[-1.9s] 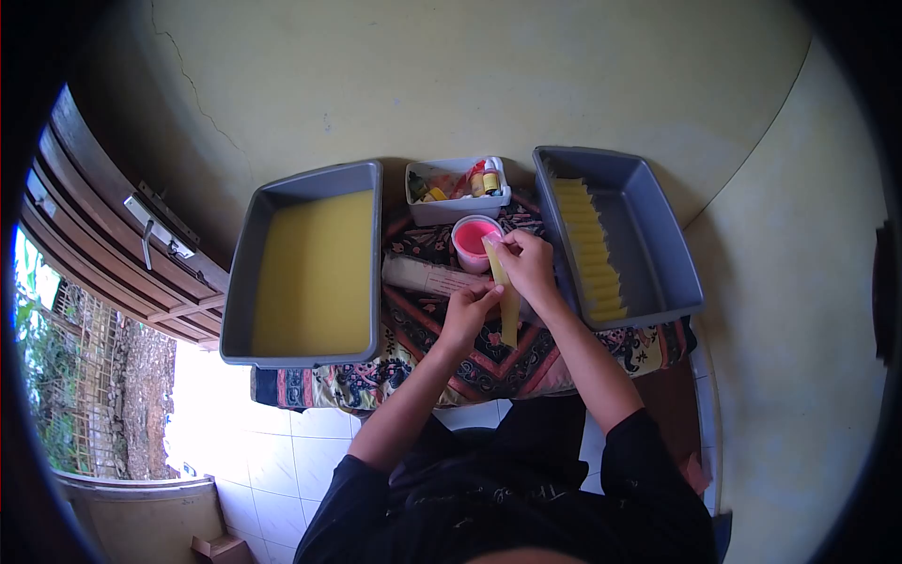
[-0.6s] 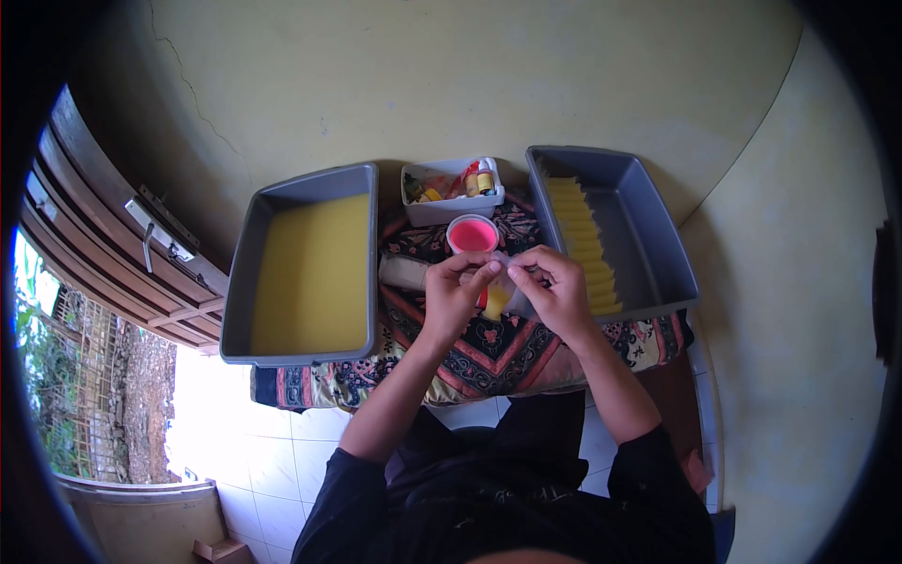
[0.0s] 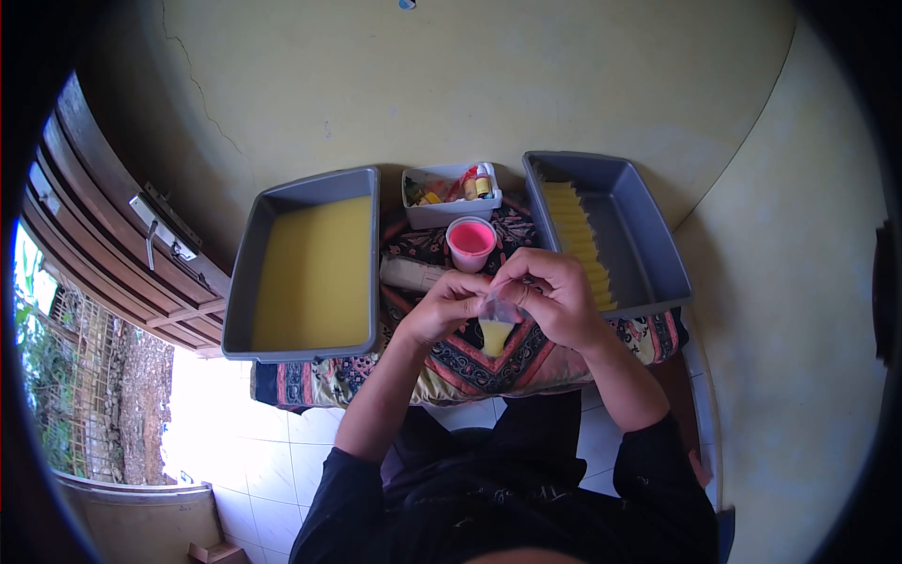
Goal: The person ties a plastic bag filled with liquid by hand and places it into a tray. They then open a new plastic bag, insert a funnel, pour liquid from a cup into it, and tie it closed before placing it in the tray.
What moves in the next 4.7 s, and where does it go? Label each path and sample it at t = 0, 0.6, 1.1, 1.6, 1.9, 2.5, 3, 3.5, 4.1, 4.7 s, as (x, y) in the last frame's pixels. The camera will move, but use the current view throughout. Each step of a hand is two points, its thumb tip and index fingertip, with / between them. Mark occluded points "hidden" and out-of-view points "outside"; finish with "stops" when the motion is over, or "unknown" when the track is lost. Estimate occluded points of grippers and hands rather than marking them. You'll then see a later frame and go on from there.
plastic tube bag of yellow liquid: (495, 330) (488, 339) (472, 340) (464, 322) (456, 324) (470, 334) (455, 337) (470, 338) (470, 332) (461, 337)
left hand: (482, 293)/(504, 287) (479, 342)/(501, 330) (483, 328)/(485, 332) (473, 299)/(478, 311) (467, 303)/(471, 312) (482, 312)/(482, 327) (471, 322)/(472, 327) (480, 327)/(485, 319) (482, 331)/(480, 323) (476, 333)/(473, 321)
right hand: (503, 281)/(501, 281) (495, 299)/(496, 303) (512, 267)/(510, 270) (485, 284)/(469, 268) (492, 293)/(493, 292) (482, 296)/(493, 314) (498, 286)/(504, 307) (496, 283)/(488, 295) (490, 313)/(495, 313) (482, 323)/(484, 324)

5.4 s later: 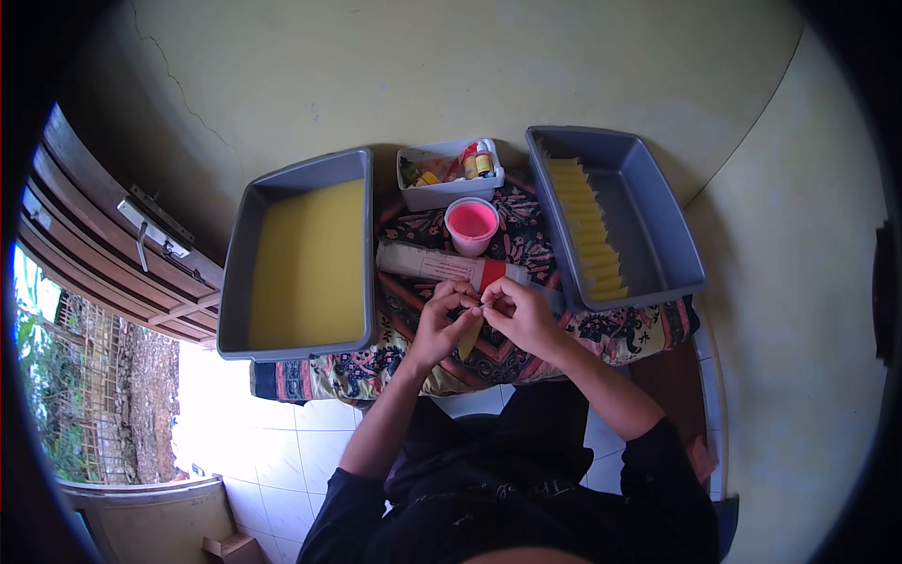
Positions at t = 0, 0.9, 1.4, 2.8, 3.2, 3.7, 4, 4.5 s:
plastic tube bag of yellow liquid: (469, 336) (470, 340) (467, 342) (503, 327) (482, 309) (501, 312) (490, 315) (499, 314)
left hand: (479, 311)/(477, 308) (474, 311)/(470, 300) (471, 318)/(470, 310) (501, 325)/(485, 308) (495, 317)/(483, 308) (490, 315)/(481, 301) (474, 301)/(471, 298) (488, 291)/(485, 291)
right hand: (486, 307)/(489, 298) (487, 307)/(484, 293) (477, 316)/(477, 313) (513, 282)/(512, 293) (512, 290)/(513, 302) (516, 287)/(521, 299) (494, 286)/(499, 298) (508, 275)/(509, 287)

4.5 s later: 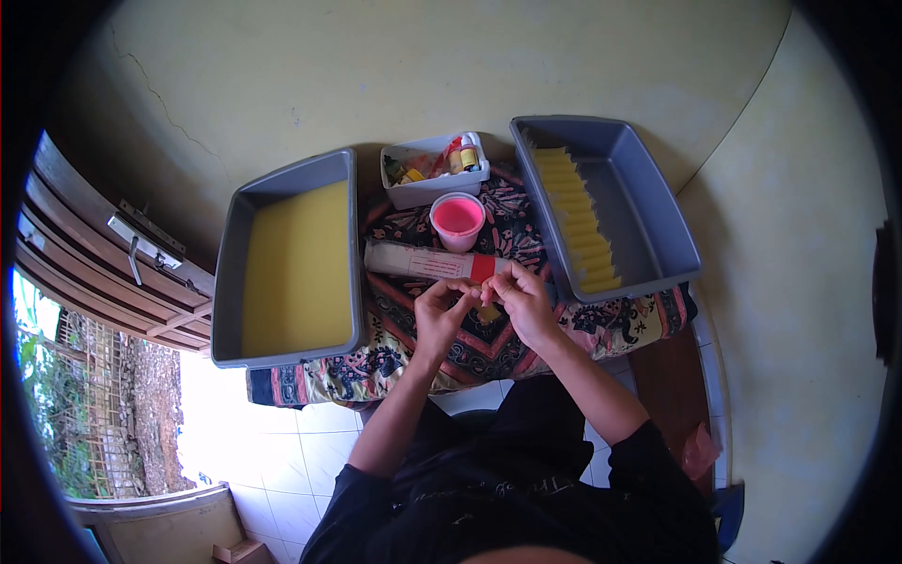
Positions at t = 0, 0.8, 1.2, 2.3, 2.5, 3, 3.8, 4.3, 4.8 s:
plastic tube bag of yellow liquid: (488, 310) (496, 312) (492, 315) (503, 284) (540, 269) (626, 253) (636, 197) (608, 157) (603, 152)
left hand: (476, 288)/(473, 287) (495, 297)/(493, 289) (499, 300)/(497, 291) (453, 266)/(464, 263) (481, 256)/(488, 256) (568, 250)/(562, 250) (611, 194)/(605, 189) (591, 160)/(583, 151) (578, 155)/(584, 148)
right hand: (495, 271)/(497, 283) (518, 262)/(520, 276) (512, 263)/(512, 276) (523, 294)/(522, 270) (563, 275)/(558, 260) (629, 259)/(628, 247) (635, 202)/(628, 198) (617, 167)/(619, 161) (614, 161)/(609, 157)

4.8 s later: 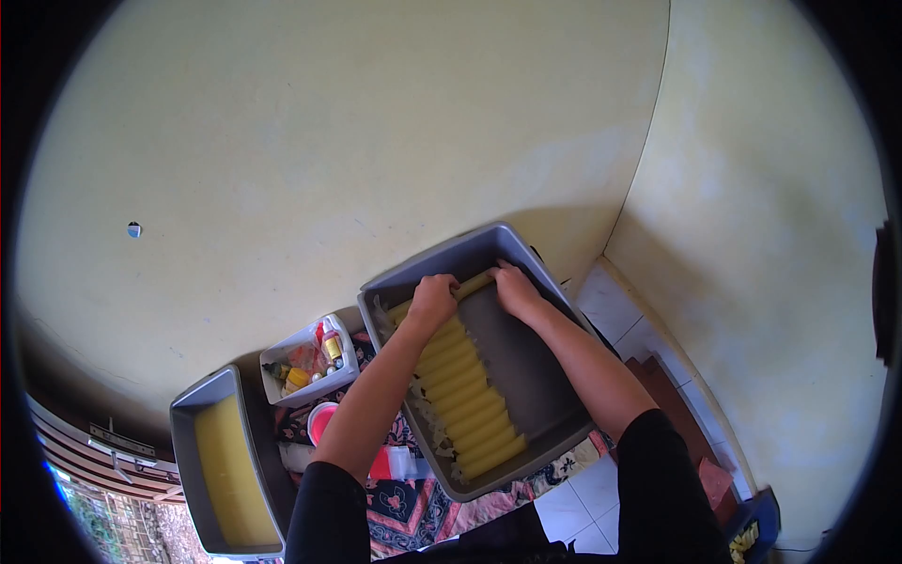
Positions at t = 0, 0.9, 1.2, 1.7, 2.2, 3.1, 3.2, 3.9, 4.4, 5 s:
left hand: (450, 294)/(458, 279) (458, 308)/(450, 302) (464, 311)/(451, 301) (465, 311)/(452, 299) (466, 313)/(451, 300) (453, 301)/(447, 298) (453, 306)/(447, 303) (392, 452)/(391, 440) (367, 495)/(365, 481) (399, 491)/(393, 470)
right hand: (500, 273)/(494, 270) (499, 290)/(494, 287) (499, 295)/(496, 290) (503, 293)/(497, 271) (500, 290)/(500, 263) (500, 288)/(498, 276) (504, 291)/(502, 288) (431, 429)/(441, 418) (394, 479)/(388, 469) (426, 480)/(418, 467)

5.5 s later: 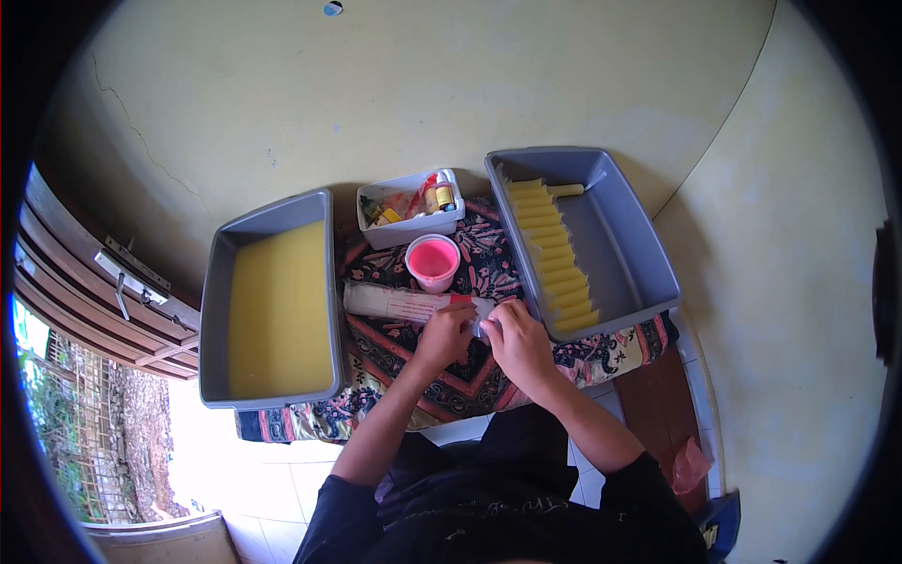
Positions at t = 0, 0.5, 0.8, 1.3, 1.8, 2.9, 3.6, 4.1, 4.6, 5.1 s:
clear plastic tube bag: (482, 321) (509, 307) (507, 305) (510, 316) (479, 315) (454, 327) (431, 339) (426, 339) (435, 336) (438, 338)
pink funnel: (433, 258) (433, 258) (433, 258) (433, 258) (433, 258) (433, 258) (433, 258) (429, 258) (447, 234) (445, 252)
left hand: (474, 327)/(476, 313) (478, 323)/(473, 316) (479, 328)/(476, 324) (480, 332)/(479, 310) (462, 312)/(461, 290) (443, 342)/(442, 334) (414, 309)/(418, 306) (399, 313)/(398, 309) (408, 300)/(405, 299) (417, 298)/(413, 293)
right hand: (489, 321)/(497, 318) (536, 271)/(541, 280) (540, 262)/(546, 273) (537, 275)/(539, 274) (486, 324)/(486, 292) (463, 307)/(472, 263) (439, 293)/(440, 275) (428, 278)/(429, 263) (460, 257)/(461, 244) (461, 281)/(459, 264)

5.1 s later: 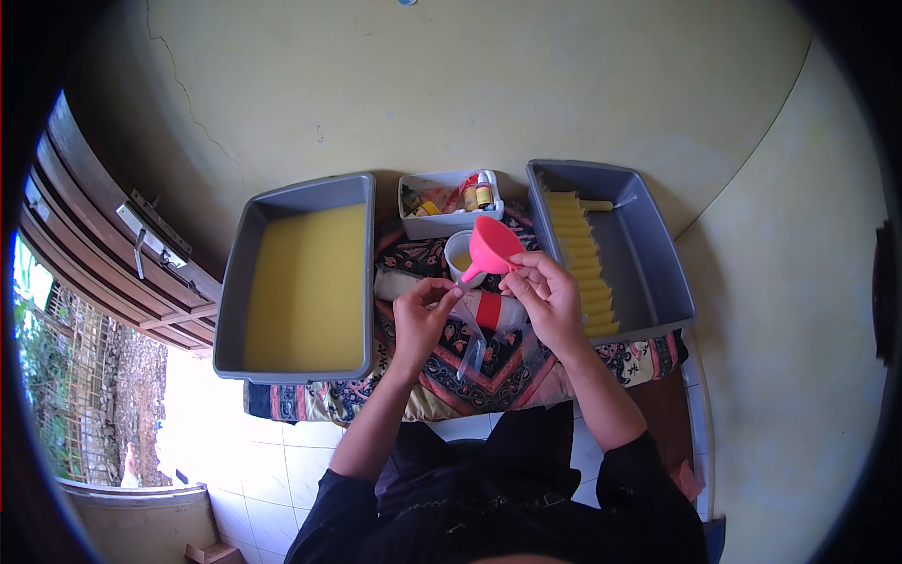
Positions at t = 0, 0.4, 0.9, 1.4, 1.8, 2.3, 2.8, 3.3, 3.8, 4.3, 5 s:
clear plastic tube bag: (474, 330) (455, 334) (446, 343) (434, 343) (441, 344) (438, 345) (439, 350) (445, 346) (456, 315) (456, 319) (453, 323)
pink funnel: (493, 247) (481, 256) (462, 265) (451, 270) (445, 268) (433, 271) (430, 279) (455, 256) (465, 240) stops
translucent plastic cup: (462, 257) (462, 257) (462, 257) (462, 257) (462, 257) (462, 257) (469, 254) (478, 189) (472, 170) (471, 173) (485, 171)
left hand: (458, 289)/(453, 284) (448, 281)/(450, 279) (459, 299)/(457, 286) (436, 297)/(441, 288) (438, 298)/(445, 292) (440, 300)/(443, 290) (439, 310)/(438, 300) (459, 291)/(459, 281) (473, 274)/(471, 259) stops
right hand: (510, 274)/(509, 259) (496, 285)/(496, 268) (478, 292)/(479, 273) (499, 251)/(497, 262) (459, 281)/(467, 265) (491, 251)/(492, 255) (489, 252)/(489, 266) (509, 197)/(515, 221) (508, 178)/(527, 205) (508, 187)/(530, 213) (519, 179)/(522, 206)

